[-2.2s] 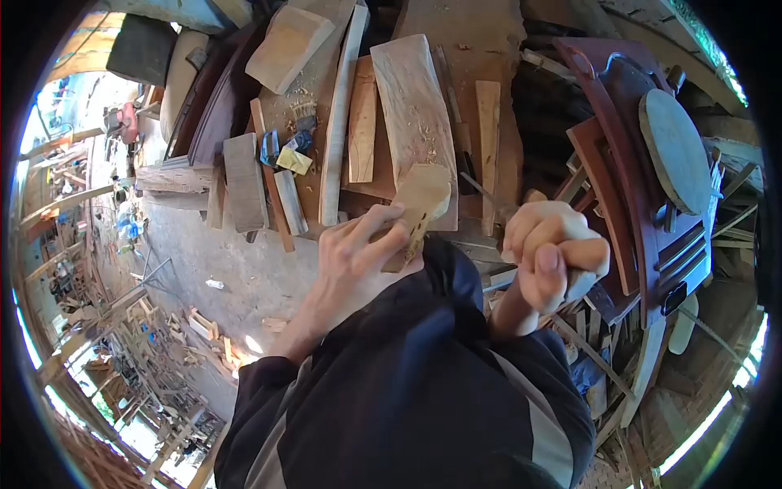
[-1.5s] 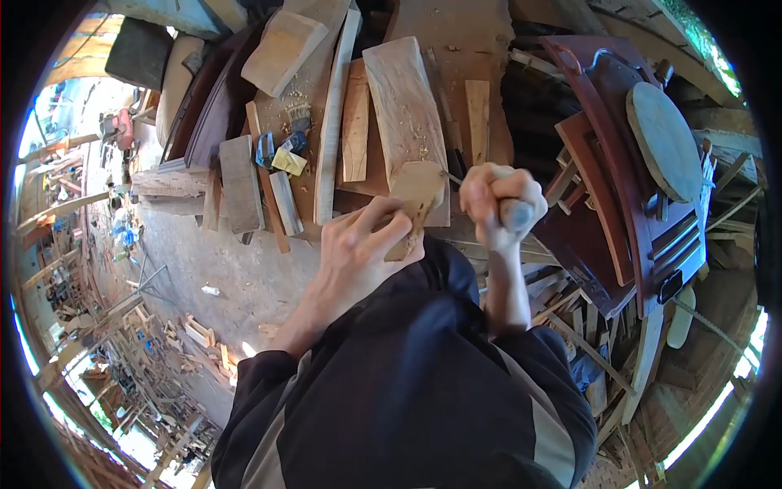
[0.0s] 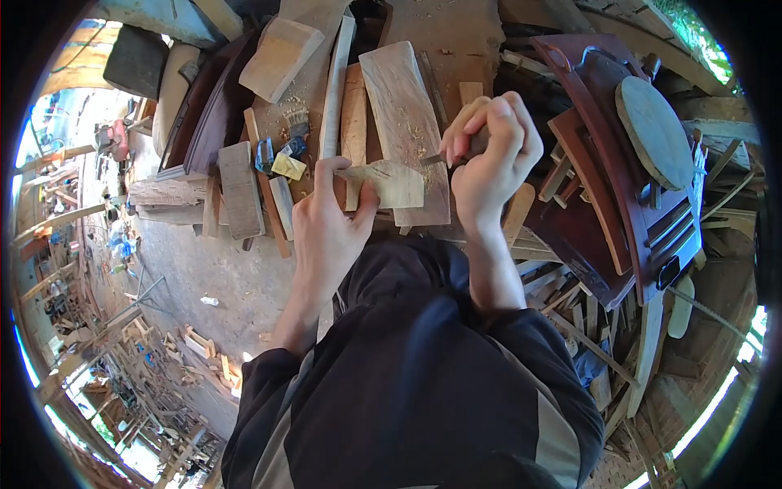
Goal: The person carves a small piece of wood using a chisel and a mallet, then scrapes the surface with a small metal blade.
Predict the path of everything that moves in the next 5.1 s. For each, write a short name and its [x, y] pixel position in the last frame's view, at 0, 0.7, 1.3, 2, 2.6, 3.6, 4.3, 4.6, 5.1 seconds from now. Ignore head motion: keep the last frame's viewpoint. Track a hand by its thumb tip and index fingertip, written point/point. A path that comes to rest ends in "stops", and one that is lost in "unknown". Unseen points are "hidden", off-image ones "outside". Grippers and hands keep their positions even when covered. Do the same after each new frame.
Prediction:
curved light wooden piece: [385, 183] [379, 187] [380, 189] [395, 190] [396, 192] stops
wood-handled chisel: [462, 148] [436, 137] [416, 154] [440, 124] [434, 135] [465, 128] [476, 150] [463, 141] [454, 151]
right hand: [493, 98]/[478, 137] [461, 73]/[449, 111] [419, 95]/[423, 127] [425, 89]/[424, 118] [416, 103]/[411, 123] [443, 85]/[444, 121] [454, 105]/[447, 142] [430, 94]/[430, 132] [435, 118]/[437, 154]

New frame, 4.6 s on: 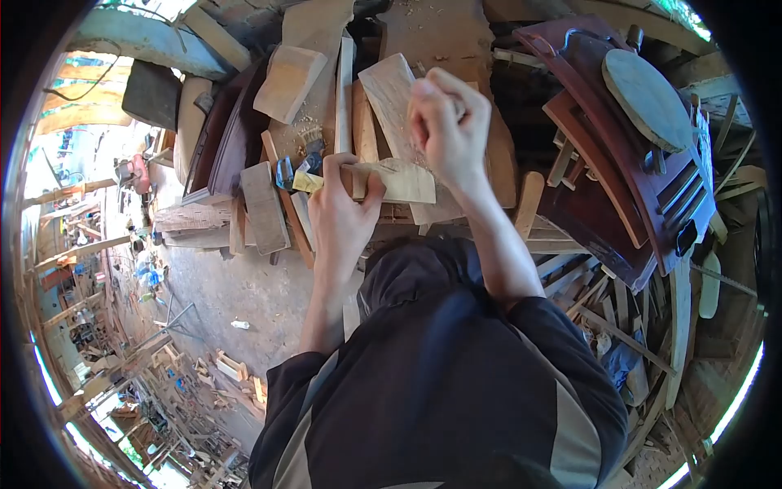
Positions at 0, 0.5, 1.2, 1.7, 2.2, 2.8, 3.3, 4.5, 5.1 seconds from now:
curved light wooden piece: [396, 181] [399, 181] [297, 195] [311, 118] [298, 125] stops
wood-handled chisel: [447, 120] [449, 137] [467, 174] [470, 210] [429, 225] [377, 262] [367, 247] [304, 223] [301, 175]
tapered wooden mallet stick: [462, 132] [462, 132] [462, 132] [462, 132] [462, 132] [462, 132] [462, 132] [494, 134] [477, 198]
left hand: [376, 175]/[353, 160] [377, 179]/[352, 163] [267, 225]/[255, 223] [285, 152]/[288, 153] [256, 158]/[255, 155] [341, 247]/[337, 198] [367, 265]/[368, 248] [312, 225]/[307, 210] [312, 183]/[302, 179]
right hand: [411, 84]/[419, 118] [426, 110]/[434, 142] [441, 159]/[454, 169] [459, 205]/[478, 208] [425, 239]/[449, 232] [362, 254]/[384, 254] [421, 235]/[433, 228] [487, 128]/[504, 131] [466, 182]/[472, 191]

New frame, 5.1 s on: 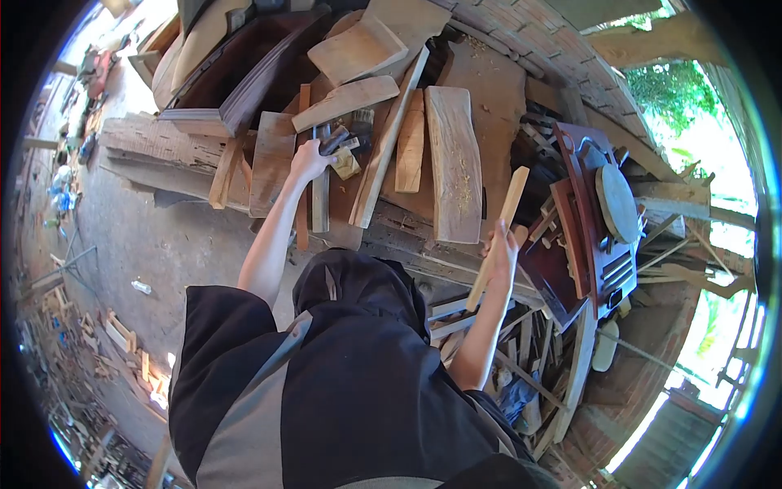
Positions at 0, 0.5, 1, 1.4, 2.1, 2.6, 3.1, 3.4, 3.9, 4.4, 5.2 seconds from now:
wood-handled chisel: [325, 147] [351, 126] [387, 139] [411, 162] [405, 154] [374, 146] [457, 198] [569, 220] [536, 209] [521, 210] [516, 223]
tapered wooden mallet stick: [501, 235] [469, 232] [475, 208] [481, 215] [395, 202] [359, 165] stops
small yellow carved wood block: [346, 161] [384, 159] [425, 178] [439, 180] [442, 171] [409, 163] [443, 240] [437, 213] [446, 210] [449, 215] [451, 216]
left hand: [335, 160]/[322, 151] [372, 143]/[366, 143] [416, 163]/[411, 152] [435, 197]/[429, 150] [431, 177]/[417, 144] [397, 164]/[393, 140] [450, 225]/[455, 203] [439, 206]/[437, 192] [447, 193]/[446, 193] [441, 194]/[445, 201] [446, 197]/[442, 204]
right hand: [497, 220]/[493, 228] [453, 219]/[453, 218] [442, 201]/[449, 194] [468, 205]/[464, 197] [390, 176]/[402, 160] [420, 159]/[415, 152] [466, 191]/[472, 171] [605, 226]/[591, 208] [559, 207]/[545, 210] [559, 211]/[543, 208] [551, 235]/[541, 233]

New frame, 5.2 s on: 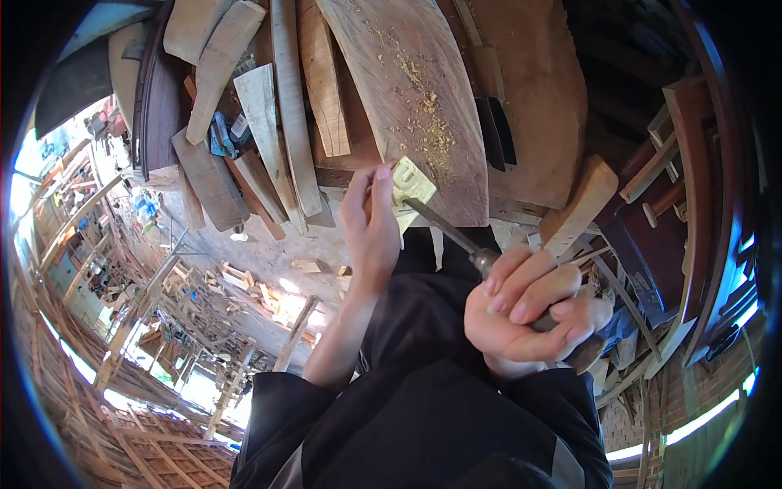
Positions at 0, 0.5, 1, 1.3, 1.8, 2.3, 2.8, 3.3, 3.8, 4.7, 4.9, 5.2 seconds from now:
wood-handled chisel: [499, 271] [503, 276] [521, 272] [516, 263] [511, 267] [556, 236] [531, 245] [532, 232] [534, 227] [522, 256] [544, 228] [537, 218]
left hand: [379, 167]/[393, 167] [382, 168]/[394, 161] [383, 171]/[392, 163] [381, 168]/[393, 160] [377, 170]/[390, 163] [381, 172]/[396, 162] [382, 170]/[392, 155] [393, 174]/[396, 155] [396, 176]/[399, 155] [391, 166]/[395, 153] [396, 168]/[393, 154] [396, 172]/[397, 159]
right hand: [584, 343]/[570, 312] [574, 343]/[562, 321] [593, 303]/[583, 300] [590, 289]/[574, 294] [569, 295]/[567, 299] [639, 256]/[620, 259] [628, 289]/[605, 277] [637, 262]/[609, 259] [637, 234]/[608, 252] [600, 294]/[586, 297] [639, 237]/[615, 252] [638, 221]/[616, 243]

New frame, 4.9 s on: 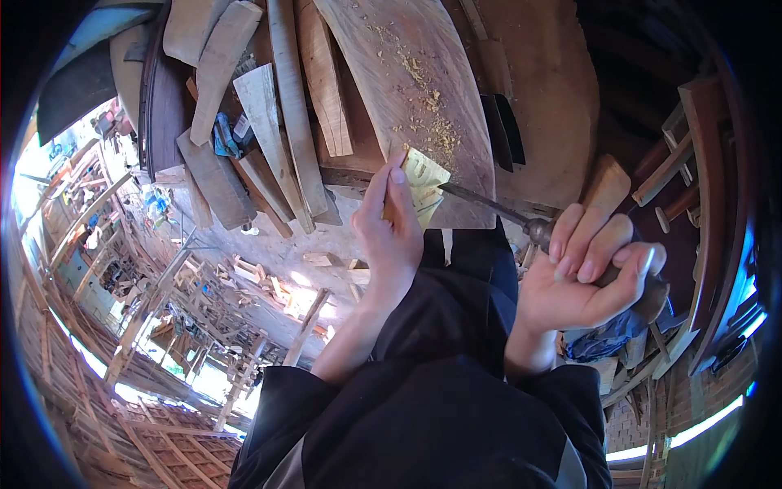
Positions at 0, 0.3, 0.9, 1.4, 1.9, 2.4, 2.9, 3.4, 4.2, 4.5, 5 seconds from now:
wood-handled chisel: [550, 238] [541, 230] [523, 247] [502, 280] [495, 273] [509, 262] [522, 252] [531, 244] [493, 279] [524, 267] [508, 279]
left hand: [397, 170]/[396, 154] [398, 174]/[400, 159] [394, 169]/[397, 152] [390, 167]/[396, 155] [393, 166]/[400, 149] [393, 162]/[401, 150] [392, 165]/[400, 151] [392, 162]/[399, 149] [392, 165]/[399, 149] [405, 167]/[413, 154] [403, 170]/[412, 153]
right hand: [649, 253]/[623, 267] [649, 239]/[625, 261] [611, 279]/[602, 284] [551, 354]/[551, 330] [531, 344]/[538, 330] unknown

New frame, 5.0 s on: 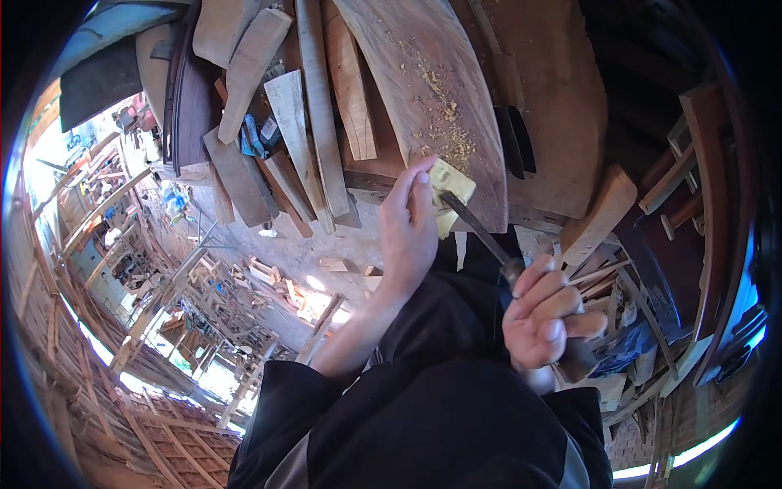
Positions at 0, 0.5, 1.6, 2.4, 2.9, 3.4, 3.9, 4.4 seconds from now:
wood-handled chisel: [516, 274] [524, 272] [515, 275] [473, 299] [531, 296] [532, 294] [559, 268] [555, 273]
small yellow carved wood block: [451, 192] [450, 192] [452, 192] [452, 192] [454, 193] [457, 184] [431, 194] [399, 195]
left hand: [423, 175]/[431, 159] [424, 175]/[431, 163] [425, 177]/[433, 163] [422, 184]/[433, 170] [424, 184]/[431, 167] [442, 179]/[443, 163] [443, 212]/[411, 170] [408, 199]/[379, 172]
right hand: [552, 327]/[554, 326] [563, 322]/[572, 320] [553, 326]/[563, 323] [449, 349]/[474, 362] [572, 343]/[575, 345] [559, 316]/[562, 313] [602, 250]/[593, 279] [605, 251]/[592, 290]

